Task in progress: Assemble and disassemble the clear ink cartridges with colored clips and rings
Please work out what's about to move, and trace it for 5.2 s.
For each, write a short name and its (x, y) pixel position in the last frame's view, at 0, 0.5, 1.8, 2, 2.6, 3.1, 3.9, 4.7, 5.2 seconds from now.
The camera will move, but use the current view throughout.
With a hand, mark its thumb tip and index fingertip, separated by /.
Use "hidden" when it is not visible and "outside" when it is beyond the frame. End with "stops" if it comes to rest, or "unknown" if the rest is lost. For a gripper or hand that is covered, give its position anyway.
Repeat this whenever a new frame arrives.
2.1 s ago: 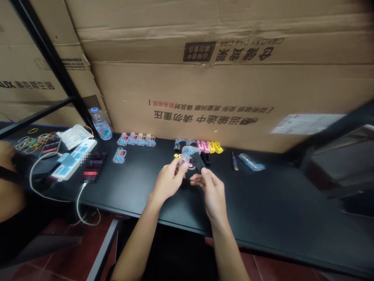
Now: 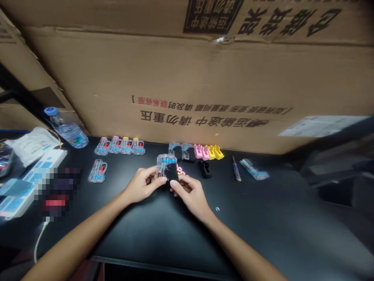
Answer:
clear cartridge with red and blue insides: (165, 164) (164, 166) (156, 155) (159, 149) (162, 152) stops
black plastic clip: (172, 173) (179, 171) (160, 161) (163, 153) (167, 154) stops
clear cartridge with red and blue insides: (98, 171) (98, 171) (98, 171) (98, 171) (98, 171) (108, 171) hidden (142, 168) (137, 167)
black plastic clip: (205, 169) (205, 169) (205, 169) (205, 169) (205, 169) (206, 169) (208, 170) (176, 176) (167, 183)
left hand: (166, 177)/(159, 182) (159, 169)/(153, 179) (158, 177)/(159, 173) (163, 179)/(165, 167) (155, 170)/(157, 154) (146, 169)/(139, 151) (145, 167)/(142, 170) (152, 167)/(149, 152) (168, 194)/(169, 173)
right hand: (170, 180)/(173, 188) (183, 172)/(180, 176) (182, 172)/(177, 173) (183, 171)/(179, 171) (185, 172)/(181, 172) (203, 163)/(197, 162) (200, 166)/(199, 166) (179, 175)/(179, 176) (172, 177)/(173, 179)

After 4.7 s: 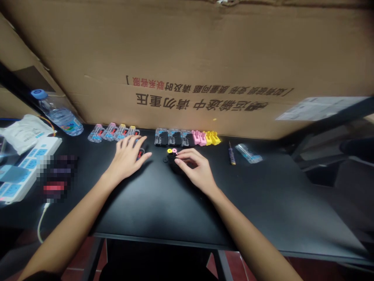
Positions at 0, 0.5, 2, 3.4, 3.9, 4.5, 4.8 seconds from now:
clear cartridge with red and blue insides: (140, 154) (134, 153) (134, 153) (145, 158) (158, 154) stops
black plastic clip: (173, 161) (164, 167) (162, 170) (169, 164) (176, 160) (176, 162) (173, 163)
left hand: (149, 152)/(146, 138) (165, 178)/(166, 158) (163, 179)/(166, 163) (153, 158)/(138, 162) (163, 161)/(161, 156) stops
right hand: (176, 159)/(176, 160) (169, 161)/(170, 164) (165, 166)/(168, 163) (166, 164)/(168, 159) (173, 157)/(173, 152) (172, 159)/(172, 155) (169, 161)/(170, 156)

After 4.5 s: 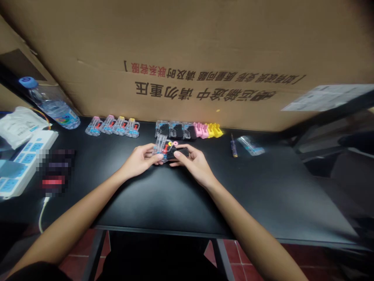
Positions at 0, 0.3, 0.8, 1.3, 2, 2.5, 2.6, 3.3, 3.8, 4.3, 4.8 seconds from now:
clear cartridge with red and blue insides: (161, 148) (160, 147) (161, 147) (161, 148) (163, 148) (163, 149) (162, 147) (165, 140) (153, 138) (142, 135) (147, 131)
black plastic clip: (178, 155) (174, 156) (174, 156) (174, 157) (175, 157) (178, 154) (174, 151) (177, 146) (158, 145) (148, 140) (151, 136)
left hand: (167, 156)/(163, 154) (166, 156)/(163, 152) (166, 158)/(163, 154) (167, 158)/(164, 155) (166, 159)/(165, 156) (160, 144)/(162, 156) (163, 149)/(162, 156) (160, 149)/(159, 145) (154, 150)/(151, 136) (144, 141)/(140, 128) (150, 150)/(151, 147)
right hand: (174, 152)/(173, 148) (171, 154)/(171, 149) (169, 154)/(170, 149) (169, 154)/(169, 150) (170, 155)/(171, 150) (173, 156)/(169, 149) (174, 158)/(168, 148) (180, 147)/(182, 144) (168, 158)/(167, 152) (168, 159)/(165, 157) (168, 159)/(165, 158)

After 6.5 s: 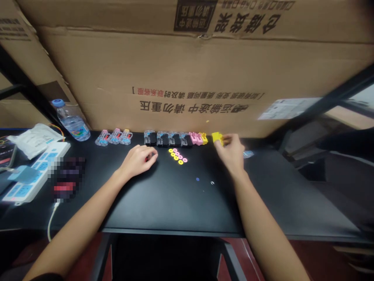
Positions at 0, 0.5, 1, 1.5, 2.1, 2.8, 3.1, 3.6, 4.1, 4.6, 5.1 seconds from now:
yellow plastic clip: (218, 139) (168, 160) (165, 162) (165, 163) (166, 166) (168, 165) (169, 164) (167, 161) stops
small yellow ring: (181, 162) (179, 163) (177, 165) (175, 166) (170, 162) (171, 162) hidden hidden hidden hidden hidden
small yellow ring: (176, 158) (176, 158) (176, 158) (176, 158) (176, 158) (176, 158) (176, 158) (176, 158) (176, 158) (174, 165) (170, 165)
left hand: (157, 155)/(157, 155) (171, 170)/(170, 151) (168, 172)/(168, 155) (168, 173)/(168, 156) (169, 175)/(170, 159) (171, 176)/(170, 158) (172, 172)/(170, 157) (169, 171)/(170, 150) (167, 171)/(169, 153) stops
right hand: (214, 142)/(220, 139) (170, 161)/(172, 159) (180, 163)/(178, 165) (176, 168)/(169, 167) (170, 163)/(168, 162) (175, 159)/(171, 158) (172, 166)/(168, 160) (170, 163)/(170, 164) (178, 160)/(176, 163) (173, 167)/(171, 164) (170, 164)/(169, 164)

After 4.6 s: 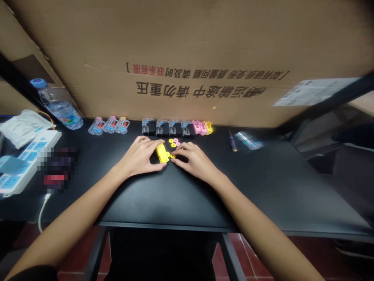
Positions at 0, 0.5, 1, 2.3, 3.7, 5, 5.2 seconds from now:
clear cartridge with yellow tip: (136, 146) (136, 146) (136, 146) (136, 146) (140, 151) (161, 152) (160, 152)
yellow plastic clip: (163, 154) (163, 155) (164, 157) (166, 159) (178, 150) (180, 149) (177, 152)
left hand: (164, 163)/(166, 143) (165, 164)/(166, 144) (166, 166)/(169, 147) (167, 169)/(172, 149) (153, 141)/(149, 137) (165, 159)/(163, 153) (164, 160)/(162, 153)
right hand: (172, 159)/(170, 156) (169, 156)/(167, 156) (168, 158)/(169, 153) (166, 161)/(169, 154) (174, 150)/(170, 145) (174, 149)/(175, 144) (171, 155)/(171, 149)

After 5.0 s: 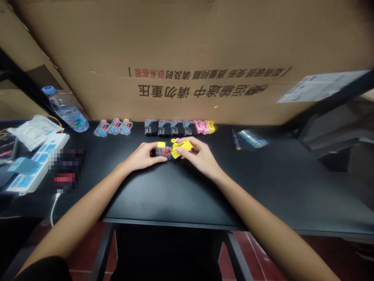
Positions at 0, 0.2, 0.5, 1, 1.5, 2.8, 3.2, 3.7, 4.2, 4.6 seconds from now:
clear cartridge with yellow tip: (163, 151) (162, 151) (162, 152) (162, 150) (162, 149) (162, 149) (161, 148) (161, 148) (163, 146) (166, 144)
yellow plastic clip: (182, 148) (179, 151) (176, 152) (175, 153) (175, 153) (175, 151) (175, 151) (175, 151) (177, 149) (178, 148)
left hand: (168, 159)/(166, 152) (167, 159)/(164, 153) (168, 160)/(165, 153) (167, 160)/(165, 153) (167, 160)/(165, 153) (167, 160)/(162, 155) (167, 159)/(164, 153) (167, 159)/(164, 153) (170, 158)/(170, 147) (168, 152)/(168, 142)
right hand: (176, 148)/(177, 144) (173, 154)/(173, 148) (170, 155)/(169, 150) (169, 156)/(167, 150) (169, 156)/(167, 149) (169, 155)/(168, 148) (168, 155)/(168, 148) (169, 153)/(169, 148) (171, 149)/(170, 146) (174, 146)/(172, 145)

